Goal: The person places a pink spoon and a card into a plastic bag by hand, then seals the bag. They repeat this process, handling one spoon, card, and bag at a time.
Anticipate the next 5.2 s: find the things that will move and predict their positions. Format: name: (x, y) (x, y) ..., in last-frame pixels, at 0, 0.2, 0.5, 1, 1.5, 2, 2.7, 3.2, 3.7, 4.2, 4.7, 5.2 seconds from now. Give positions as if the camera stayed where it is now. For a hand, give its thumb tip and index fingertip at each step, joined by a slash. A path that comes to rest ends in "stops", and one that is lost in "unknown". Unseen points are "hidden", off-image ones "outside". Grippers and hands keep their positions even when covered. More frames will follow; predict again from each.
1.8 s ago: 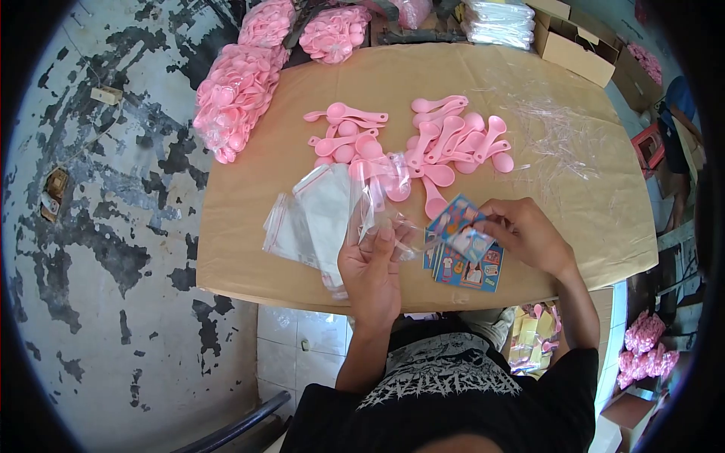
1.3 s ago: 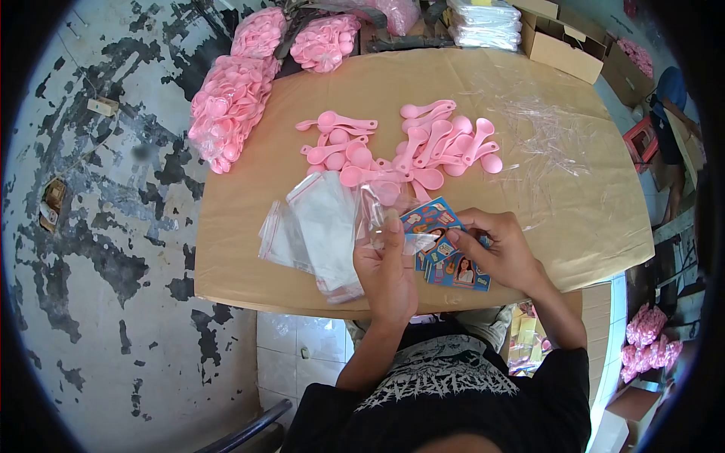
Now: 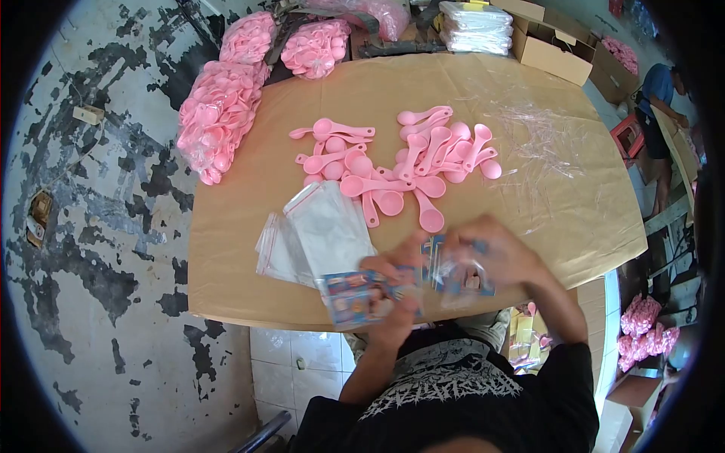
clear plastic bag: (391, 289) (367, 271) (355, 274) (383, 265) (458, 240) (465, 267) (460, 264) (454, 267) (456, 271) (438, 252) (460, 259) (465, 256)
blue picture card with yellow back: (365, 294) (333, 294) (315, 288) (344, 278) (460, 253) (474, 293) (461, 291) (455, 290) (453, 298) (441, 280) (471, 273) (470, 274)
pink plastic spoon: (428, 212) (430, 213) (447, 201) (453, 250) (459, 240) (470, 264) (465, 259) (460, 253) (459, 260) (448, 246) (456, 241) (465, 237)
left hand: (422, 307)/(396, 264) (373, 297)/(337, 256) (340, 293)/(315, 251) (368, 285)/(338, 237) (487, 282)/(425, 210) (439, 246)/(447, 223) (440, 231)/(442, 212) (432, 230)/(429, 207) (435, 247)/(436, 215) (409, 225)/(408, 200) (436, 236)/(432, 214) (444, 236)/(450, 219)
right hand: (447, 261)/(439, 256) (452, 213)/(437, 200) (456, 214)/(438, 206) (472, 267)/(452, 234) (486, 222)/(491, 221) (471, 226)/(462, 218) (476, 221)/(470, 213) (452, 223)/(451, 205) (449, 217)/(454, 204) (556, 142)/(557, 127) (467, 232)/(458, 217) (472, 233)/(462, 217)

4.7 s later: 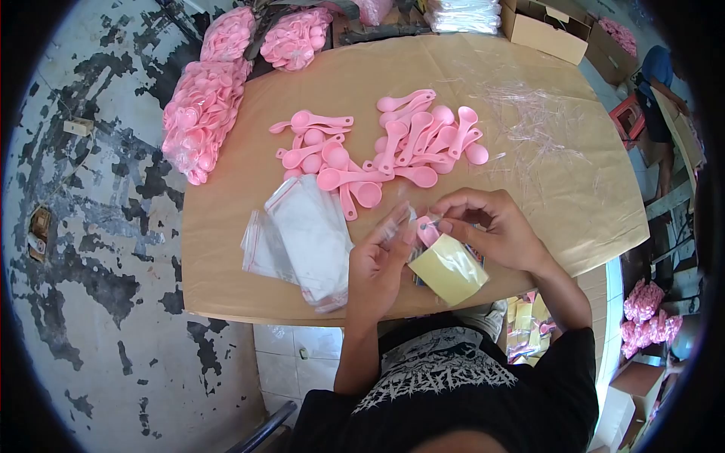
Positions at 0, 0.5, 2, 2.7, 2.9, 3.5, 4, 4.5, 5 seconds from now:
clear plastic bag: (436, 255) (442, 251) (449, 271) (438, 260) (450, 267) hidden hidden hidden hidden
pink plastic spoon: (431, 236) (439, 232) (452, 248) (435, 233) (449, 241) hidden hidden hidden hidden
clear plastic bag: hidden hidden hidden hidden hidden (279, 246) (292, 244) (309, 205) (378, 250)
left hand: (410, 231)/(408, 206) (417, 231)/(426, 212) (428, 251)/(428, 257) (429, 259)/(414, 244) (442, 276)/(438, 234) outside (331, 304)/(314, 281) (337, 295)/(324, 273) (362, 248)/(366, 217)
right hand: (443, 226)/(433, 210) (449, 227)/(437, 210) (491, 250)/(473, 252) (482, 223)/(473, 193) (458, 263)/(453, 223) (590, 291)/(592, 274) (338, 242)/(347, 228) (360, 190)/(358, 190) (451, 255)/(449, 233)

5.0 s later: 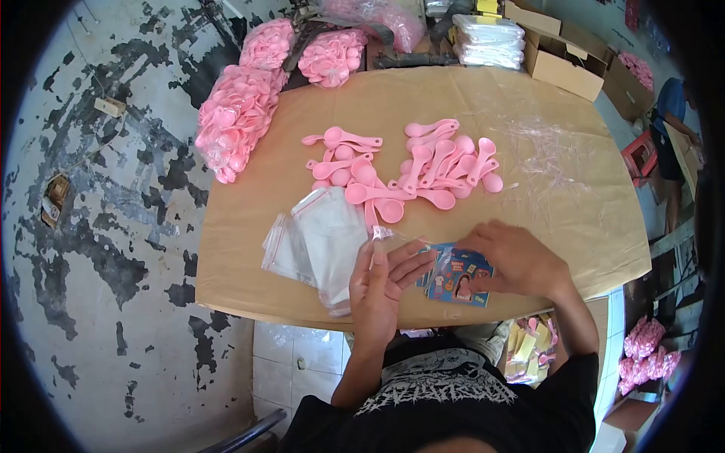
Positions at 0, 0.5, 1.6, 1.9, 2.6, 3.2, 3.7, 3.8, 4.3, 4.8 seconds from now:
clear plastic bag: (402, 255) (381, 244) (384, 290) (310, 274) (326, 264) (441, 228) (443, 258) (448, 262) (449, 267) (431, 244)
blue picture card with yellow back: (464, 280) (455, 246) (399, 289) (325, 281) (346, 264) (456, 256) (438, 294) (436, 297) (428, 308) (418, 287)
pink plastic spoon: (376, 194) (376, 194) (376, 194) (372, 192) (387, 255) (430, 230) (428, 264) (429, 267) (427, 282) (414, 255)
left hand: (386, 254)/(390, 228) (374, 238)/(385, 231) (424, 294)/(406, 243) (330, 287)/(307, 249) (327, 270)/(321, 234) (447, 271)/(445, 242) (406, 239)/(418, 218) (412, 237)/(425, 221) (421, 251)/(433, 239) (394, 217)/(421, 197)
right hand: (463, 269)/(463, 250) (466, 248)/(461, 243) (418, 283)/(420, 279) (388, 198)/(385, 187) (397, 248)/(389, 238) (428, 169)/(427, 149) (433, 217)/(429, 200) (434, 234)/(428, 215) (439, 216)/(451, 205) (565, 135)/(557, 109)

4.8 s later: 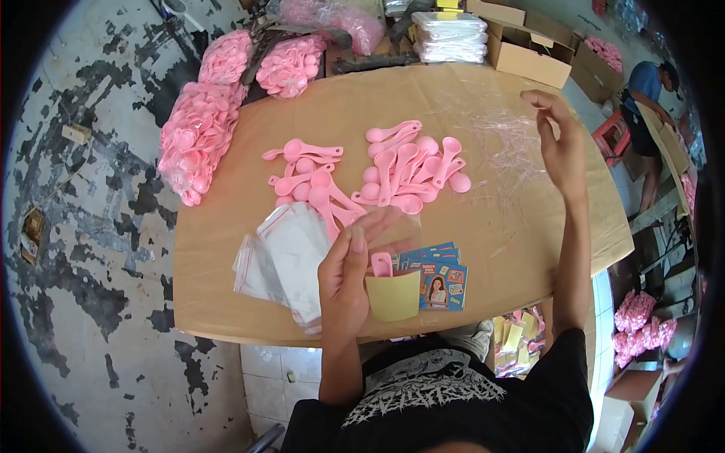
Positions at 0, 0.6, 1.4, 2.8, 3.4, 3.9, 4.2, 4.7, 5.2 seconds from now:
clear plastic bag: (392, 263) (414, 259) (421, 270) hidden hidden hidden hidden hidden hidden
blue picture card with yellow back: (393, 296) (420, 279) (422, 280) hidden hidden hidden hidden hidden hidden
pink plastic spoon: (382, 267) (407, 246) (408, 241) hidden hidden hidden hidden hidden hidden
clear plastic bag: hidden hidden (302, 251) (288, 264) (335, 306) (352, 269) (364, 262) (389, 271) (387, 271)
blue picture card with yellow back: (438, 287) (438, 287) (438, 287) (438, 287) (438, 287) (438, 251) (421, 253) (410, 267) (384, 264)
left hand: (354, 235)/(381, 210) (383, 233)/(390, 212) (386, 248)/(399, 237) (320, 314)/(312, 289) (352, 315)/(364, 286) (361, 262)/(354, 239) (376, 259)/(370, 238) (397, 265)/(396, 247) (422, 280)/(392, 233)
right hand: (533, 128)/(523, 102) (418, 248)/(403, 228) (446, 240)/(431, 240) (339, 271)/(349, 257) (385, 307)/(373, 297) (446, 255)/(440, 247) (433, 255)/(426, 249) (424, 271)/(418, 265) (413, 276)/(400, 259)

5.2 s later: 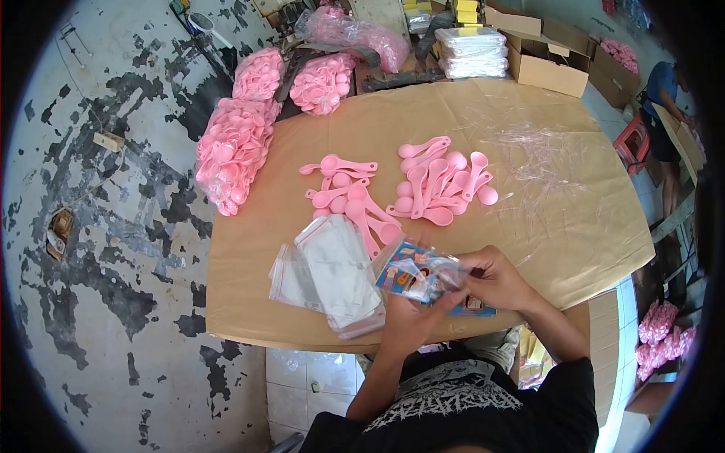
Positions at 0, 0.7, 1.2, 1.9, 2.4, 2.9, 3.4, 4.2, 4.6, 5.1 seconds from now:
clear plastic bag: (421, 275) (372, 289) (368, 290) (435, 311) (436, 304) (433, 306) (430, 298) (446, 264) (436, 266) (450, 290)
blue picture card with yellow back: (417, 273) (358, 299) (362, 299) (454, 301) (446, 316) (435, 332) (446, 320) (452, 296) (436, 296) (455, 300)
pink plastic spoon: (475, 172) (475, 172) (484, 215) (447, 300) (427, 291) (428, 293) (429, 295) (435, 260) (424, 264) (439, 268)
left hand: (452, 285)/(425, 242) (389, 298)/(358, 267) (384, 298)/(355, 265) (463, 315)/(424, 253) (414, 277)/(426, 257) (425, 290)/(424, 259) (409, 277)/(424, 257) (421, 259)/(427, 241) (418, 258)/(424, 244) (426, 276)/(437, 272)
right hand: (444, 282)/(432, 267) (482, 173)/(493, 174) (496, 216)/(489, 214) (455, 286)/(461, 278) (448, 244)/(441, 226) (444, 268)/(437, 254) (544, 225)/(540, 228) (446, 260)/(434, 248) (454, 262)/(445, 257) (481, 258)/(465, 265)

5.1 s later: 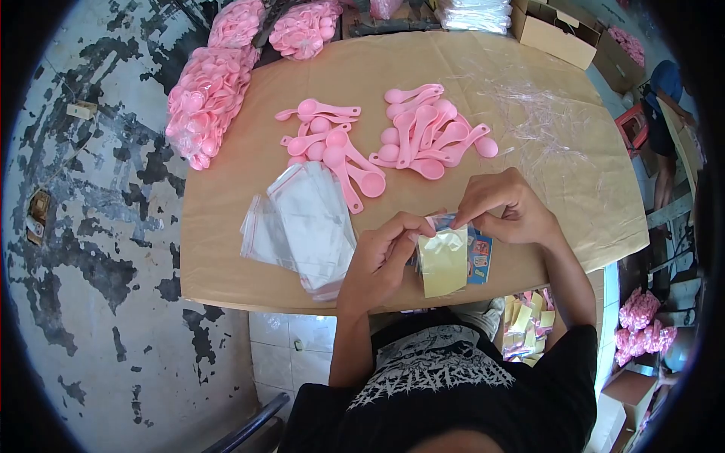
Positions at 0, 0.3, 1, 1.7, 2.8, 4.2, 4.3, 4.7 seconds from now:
clear plastic bag: (443, 255) (444, 249) (535, 290) hidden hidden hidden hidden hidden
blue picture card with yellow back: (443, 263) (445, 258) (537, 295) hidden hidden hidden hidden hidden
pink plastic spoon: (428, 226) (426, 225) (518, 282) hidden hidden hidden hidden hidden
pile of thin clear plastic strips: (538, 117) (538, 117) (538, 117) (532, 121) (511, 108) stops
left hand: (413, 234)/(425, 231) (434, 242)/(414, 243) (420, 275)/(409, 244) (292, 292)/(283, 275) (314, 274)/(298, 254) (258, 240)/(227, 227) (267, 241)/(235, 226) (253, 225)/(244, 224)
right hand: (476, 218)/(459, 225) (481, 210)/(464, 219) (550, 286)/(550, 273) (573, 120)/(556, 88) (473, 44)/(462, 48) (303, 187)/(306, 183) (310, 188)/(313, 182) (290, 203)/(288, 175)

